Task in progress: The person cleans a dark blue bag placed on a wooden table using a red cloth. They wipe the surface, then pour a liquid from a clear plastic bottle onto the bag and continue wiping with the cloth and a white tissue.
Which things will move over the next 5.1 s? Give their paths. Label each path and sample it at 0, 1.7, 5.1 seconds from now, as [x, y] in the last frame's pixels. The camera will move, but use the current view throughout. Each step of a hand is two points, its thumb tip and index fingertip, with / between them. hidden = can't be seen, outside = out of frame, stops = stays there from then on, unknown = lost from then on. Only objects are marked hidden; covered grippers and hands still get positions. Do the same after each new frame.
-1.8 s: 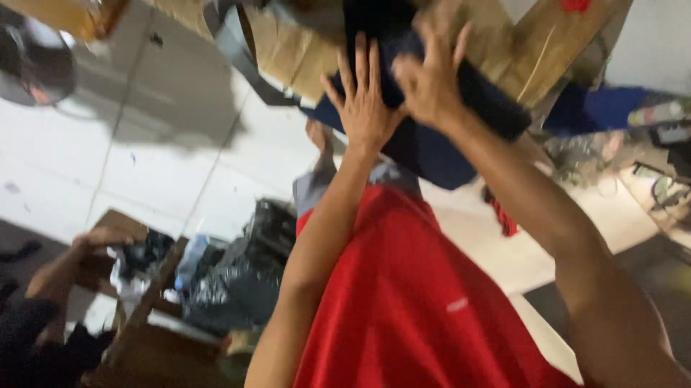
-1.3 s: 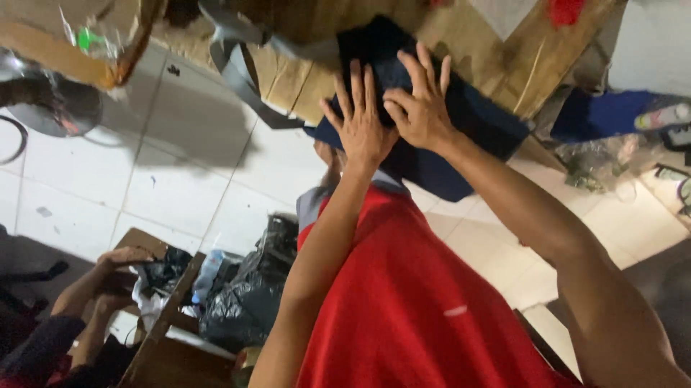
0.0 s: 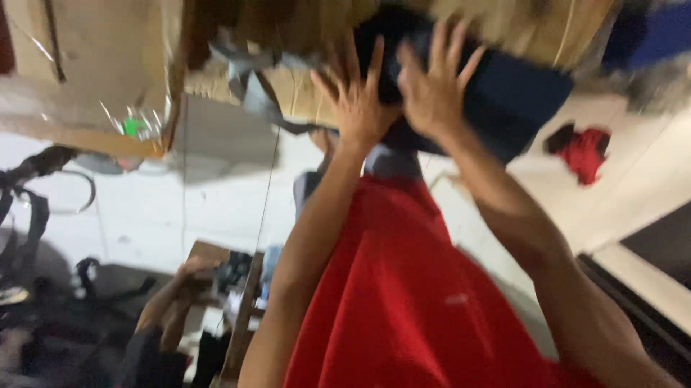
dark blue bag with gray strap: [453, 95] [461, 99] [444, 108]
left hand: [401, 102]/[377, 46] [419, 99]/[395, 58] [410, 110]/[399, 31]
right hand: [395, 85]/[393, 55] [491, 35]/outside unknown

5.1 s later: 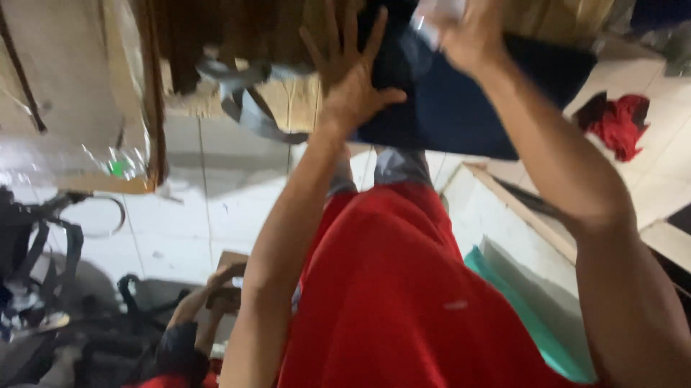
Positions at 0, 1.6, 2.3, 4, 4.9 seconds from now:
white tissue: hidden [423, 37] [428, 55] hidden [428, 11]
left hand: [411, 98]/[388, 14] [419, 92]/[400, 8] [420, 93]/[400, 7] [421, 93]/[396, 2] [420, 92]/outside

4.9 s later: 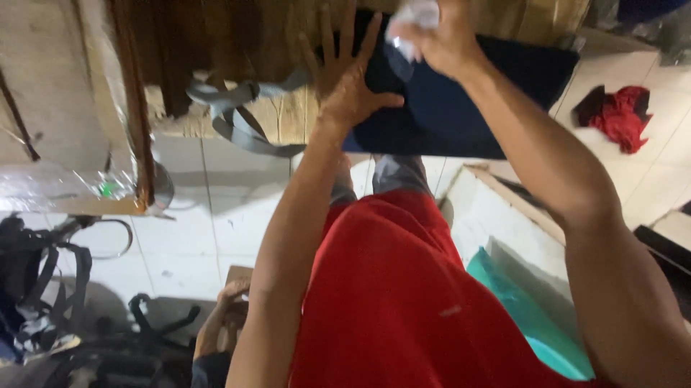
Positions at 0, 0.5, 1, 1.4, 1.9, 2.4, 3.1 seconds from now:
white tissue: [411, 24] [408, 57] [406, 56] [404, 55] [400, 55] hidden hidden
left hand: [410, 101]/[379, 15] [410, 100]/[380, 15] [416, 99]/[379, 17] [409, 101]/[379, 15] [408, 100]/[378, 13] [378, 106]/[343, 55] [374, 110]/[340, 54]
right hand: [391, 30]/[398, 21] [392, 47]/[410, 50] unknown

